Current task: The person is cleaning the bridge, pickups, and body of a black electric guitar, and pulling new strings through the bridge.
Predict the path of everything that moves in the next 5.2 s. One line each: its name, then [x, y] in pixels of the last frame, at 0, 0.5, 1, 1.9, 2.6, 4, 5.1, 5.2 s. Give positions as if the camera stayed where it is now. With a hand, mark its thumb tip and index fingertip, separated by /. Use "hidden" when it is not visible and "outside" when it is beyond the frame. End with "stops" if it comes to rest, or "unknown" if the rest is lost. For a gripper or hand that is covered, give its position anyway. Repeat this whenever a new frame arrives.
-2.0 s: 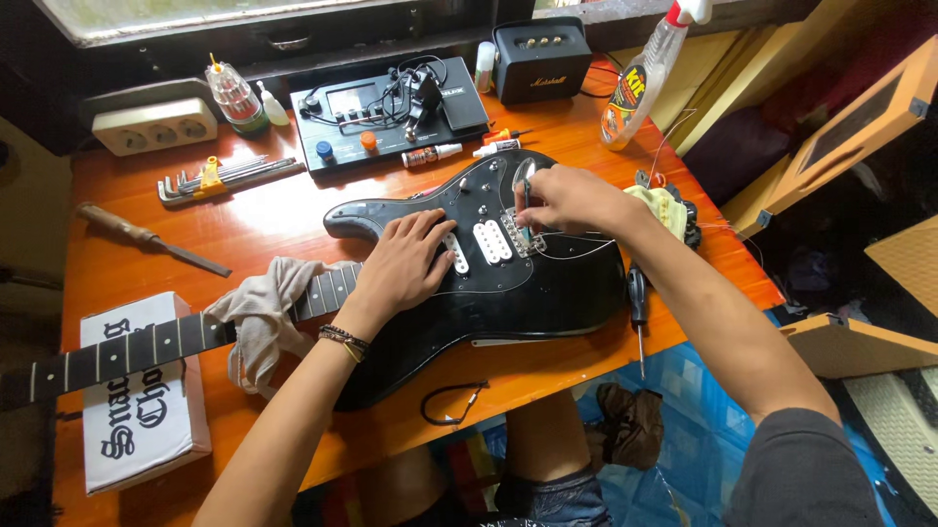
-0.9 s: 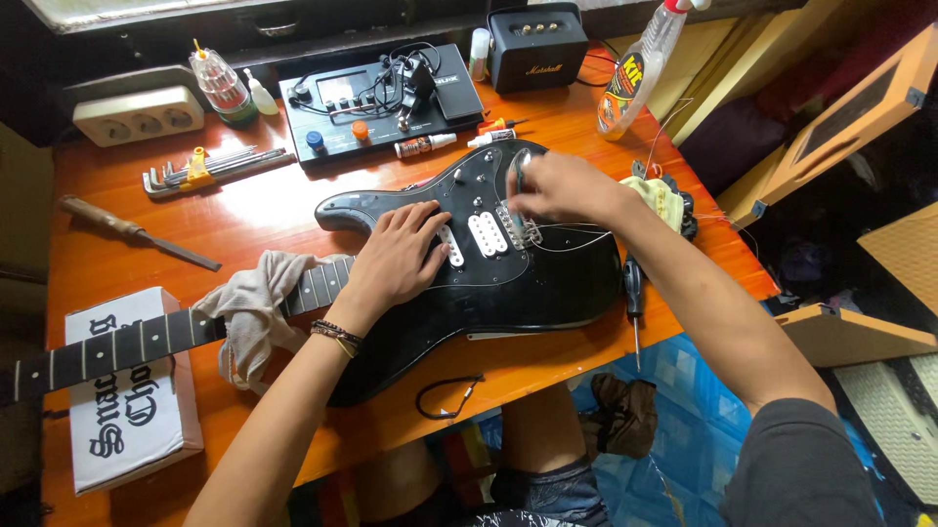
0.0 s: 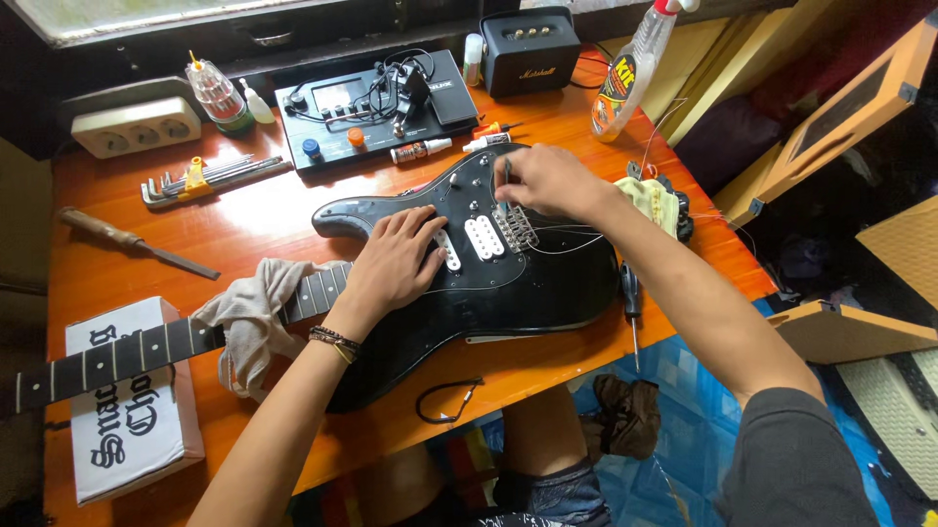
small teal-handled paintbrush: [507, 176] [504, 178] [505, 204] [624, 275] [582, 332] [466, 352] hidden hidden
light grey cleaning cloth: [255, 318] [255, 318] [255, 318] [255, 318] [255, 318] [424, 354] [297, 311] [295, 311]
left hand: [442, 253]/[445, 219] [442, 253]/[445, 220] [442, 254]/[445, 220] [470, 265]/[480, 245] [565, 302]/[574, 311] [409, 337]/[404, 311] [282, 273]/[259, 295] [281, 275]/[258, 297]
right hand: [498, 201]/[506, 204] [496, 214]/[505, 210] [495, 225]/[506, 222] [617, 265]/[614, 267] [578, 337]/[572, 329] [451, 350]/[444, 343] [580, 167]/[572, 157] [601, 157]/[594, 149]

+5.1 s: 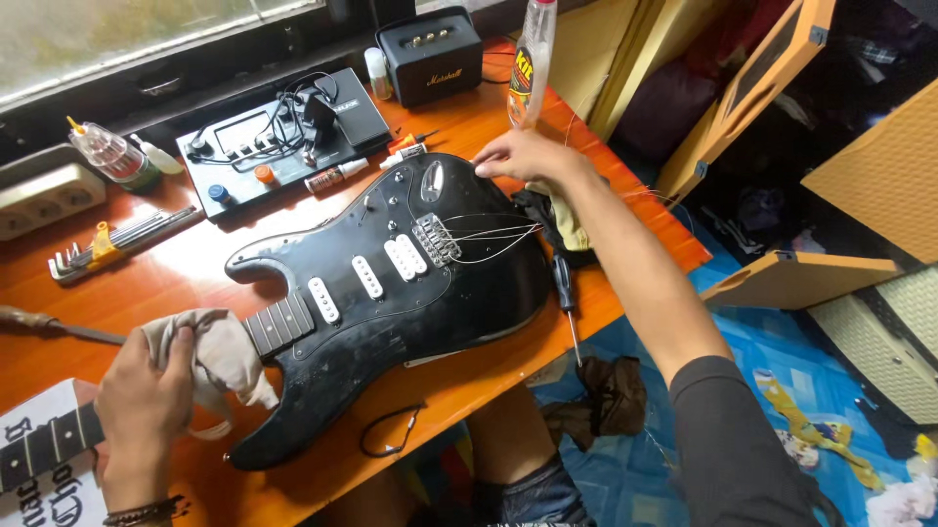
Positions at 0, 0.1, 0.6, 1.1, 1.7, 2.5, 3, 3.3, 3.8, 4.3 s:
yellow toothbrush: hidden hidden hidden [594, 163] [537, 201] [436, 267] [422, 233] [424, 243] [418, 230] [416, 231]
right hand: [484, 166]/[478, 157] [502, 154]/[497, 145] [582, 168]/[587, 175] [586, 143]/[604, 152] [508, 175]/[507, 172] [458, 300]/[445, 264] [439, 267]/[434, 234] [438, 269]/[431, 239] [434, 262]/[427, 235] [435, 258]/[424, 232]

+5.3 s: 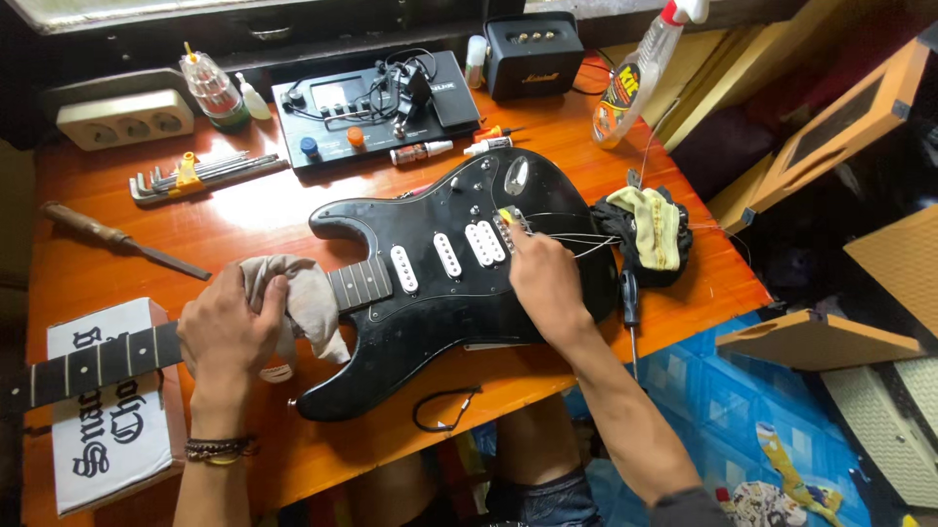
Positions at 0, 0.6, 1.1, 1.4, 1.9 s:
yellow toothbrush: [509, 220] [515, 240] [512, 227] [516, 236] [511, 229]
right hand: [522, 252]/[511, 230] [528, 265]/[516, 240] stops

